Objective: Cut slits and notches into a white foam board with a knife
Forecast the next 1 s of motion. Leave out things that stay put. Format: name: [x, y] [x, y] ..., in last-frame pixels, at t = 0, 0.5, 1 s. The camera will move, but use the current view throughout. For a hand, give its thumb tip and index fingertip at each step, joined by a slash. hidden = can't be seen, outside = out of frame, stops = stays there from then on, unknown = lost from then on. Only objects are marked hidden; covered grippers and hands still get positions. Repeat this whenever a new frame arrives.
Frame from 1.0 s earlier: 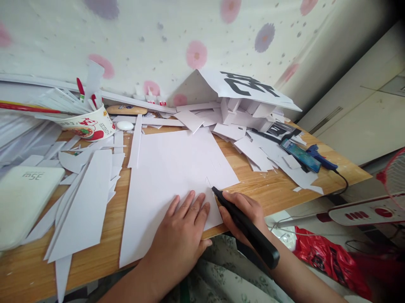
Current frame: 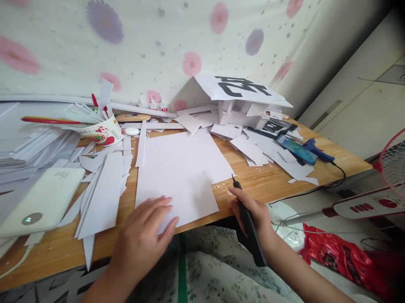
large white foam board with a notch: [180, 175] [180, 175] [185, 182]
black utility knife: [249, 223] [235, 212] [260, 216]
left hand: [173, 218]/[173, 210] [154, 225]/[154, 215] [157, 213]/[162, 199]
right hand: [232, 204]/[228, 189] [216, 204]/[226, 186] [236, 198]/[256, 188]

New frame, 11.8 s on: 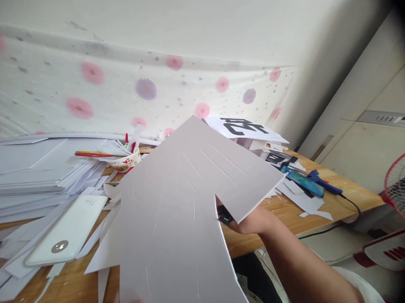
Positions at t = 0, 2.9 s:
black utility knife: [226, 215] [265, 203]
right hand: [221, 215]/[215, 219] [253, 197]/[251, 191]

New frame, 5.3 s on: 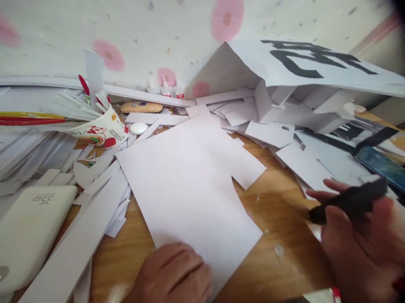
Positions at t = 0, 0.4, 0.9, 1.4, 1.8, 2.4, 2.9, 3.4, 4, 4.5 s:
large white foam board with a notch: [193, 192] [190, 190] [188, 200] [202, 215] [196, 214] [194, 210] stops
black utility knife: [349, 200] [366, 222] [291, 274] outside outside outside outside [296, 296] [283, 302] outside
left hand: [203, 270]/[214, 272] [217, 289]/[226, 272] [203, 293]/[204, 253] [176, 258]/[183, 237] outside/[203, 292] outside/[192, 283] outside/[200, 283] outside/[199, 284] stops
right hand: [320, 204]/[374, 197] [340, 228]/[350, 217] [323, 298]/[290, 215] outside/[258, 267] outside/[310, 272] outside/[288, 285] [265, 301]/[269, 266] [246, 282]/[242, 256] [236, 287]/[225, 273] [231, 301]/outside

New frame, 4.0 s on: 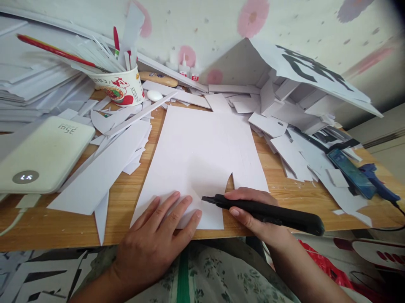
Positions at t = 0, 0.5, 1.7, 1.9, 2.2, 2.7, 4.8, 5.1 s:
black utility knife: [265, 212] [265, 211] [277, 226] [282, 226] [285, 222] [289, 221] [252, 184] [268, 174]
right hand: [230, 211]/[225, 199] [229, 211]/[220, 207] [241, 219]/[233, 217] [245, 221]/[237, 220] [248, 222]/[239, 218] [254, 219]/[247, 219] [272, 195]/[254, 180] [281, 183]/[267, 177]

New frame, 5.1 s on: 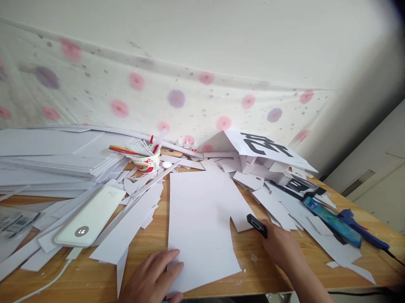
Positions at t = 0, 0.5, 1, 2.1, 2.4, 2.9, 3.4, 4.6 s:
large white foam board with a notch: [204, 219] [197, 220] [193, 204] stops
black utility knife: [258, 225] [257, 222] [285, 213] [257, 268] [256, 269] [255, 268] [252, 288] [237, 254]
left hand: [169, 286]/[180, 268] [167, 296]/[178, 293] [187, 296]/[197, 286] [211, 275]/[219, 243] [212, 275]/[219, 242] [211, 269]/[216, 236] [211, 264]/[214, 234] [179, 235]/[172, 218]
right hand: [269, 233]/[258, 229] [259, 226]/[255, 222] [265, 202]/[262, 203] [232, 247]/[233, 235] [232, 248]/[233, 236] [231, 246]/[231, 236] [234, 259]/[231, 251] [248, 257]/[236, 244]

